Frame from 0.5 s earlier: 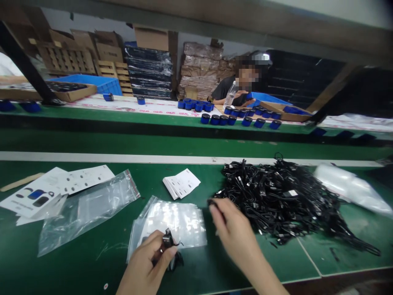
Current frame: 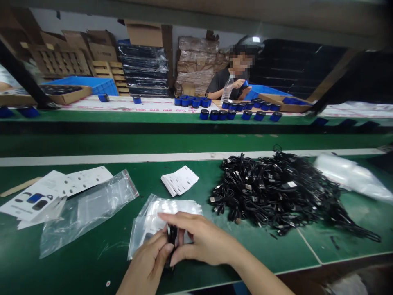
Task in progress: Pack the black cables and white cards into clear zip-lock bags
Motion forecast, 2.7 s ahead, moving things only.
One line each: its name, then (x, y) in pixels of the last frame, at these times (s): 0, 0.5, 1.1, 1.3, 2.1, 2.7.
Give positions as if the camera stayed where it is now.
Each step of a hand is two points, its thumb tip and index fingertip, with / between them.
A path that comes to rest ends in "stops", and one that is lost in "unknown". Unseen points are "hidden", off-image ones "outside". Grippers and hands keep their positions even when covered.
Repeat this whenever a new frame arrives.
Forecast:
coiled black USB cable: (173, 242) (178, 240) (201, 250) (199, 251) (197, 254) (189, 255)
left hand: (171, 239)/(173, 258) (172, 240)/(179, 253) (178, 248)/(178, 257) (175, 248)/(177, 261) (175, 260)/(180, 260) (173, 263)/(177, 263)
right hand: (167, 274)/(154, 220) (169, 233)/(175, 234) (213, 242)/(213, 240) (212, 248)/(208, 244) (202, 251)/(207, 255) (196, 256)/(198, 255)

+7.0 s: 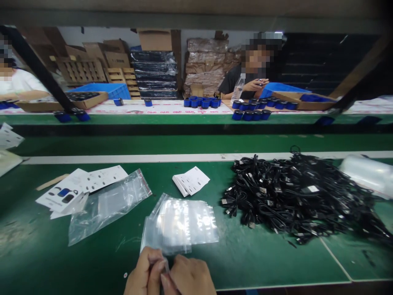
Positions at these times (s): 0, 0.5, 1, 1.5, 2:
stack of clear zip-lock bags: (180, 224) (179, 232) (183, 229) (180, 225) (182, 222)

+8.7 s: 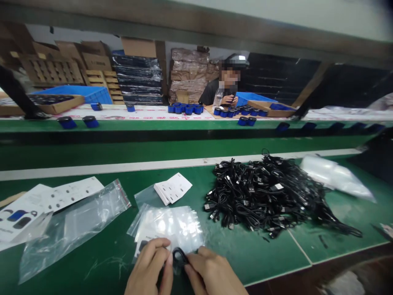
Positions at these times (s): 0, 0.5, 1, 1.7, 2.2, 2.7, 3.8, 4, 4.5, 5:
coiled black USB cable: (180, 260) (171, 258) (169, 260) (162, 250) (164, 254) (172, 286) (167, 278) (168, 280) stops
clear zip-lock bag with card: hidden (155, 257) (155, 260) (159, 258) (164, 259) (165, 287) (165, 279) (166, 278) (168, 279) (165, 282)
right hand: (192, 265)/(186, 272) (184, 267)/(171, 254) (181, 261)/(179, 265) (176, 273)/(167, 263) (179, 263)/(171, 264) (176, 289)/(192, 282) (174, 283)/(181, 283) (174, 260)/(184, 275) (178, 249)/(180, 267) (183, 251)/(187, 267)

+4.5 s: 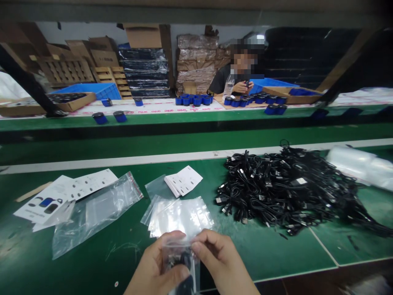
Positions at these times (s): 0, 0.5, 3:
stack of clear zip-lock bags: (181, 217) (181, 217) (172, 226)
left hand: (187, 259)/(183, 238) (176, 241)/(176, 252) (158, 225)/(161, 210)
right hand: (190, 241)/(193, 257) (195, 243)/(200, 259) (182, 235)/(184, 210)

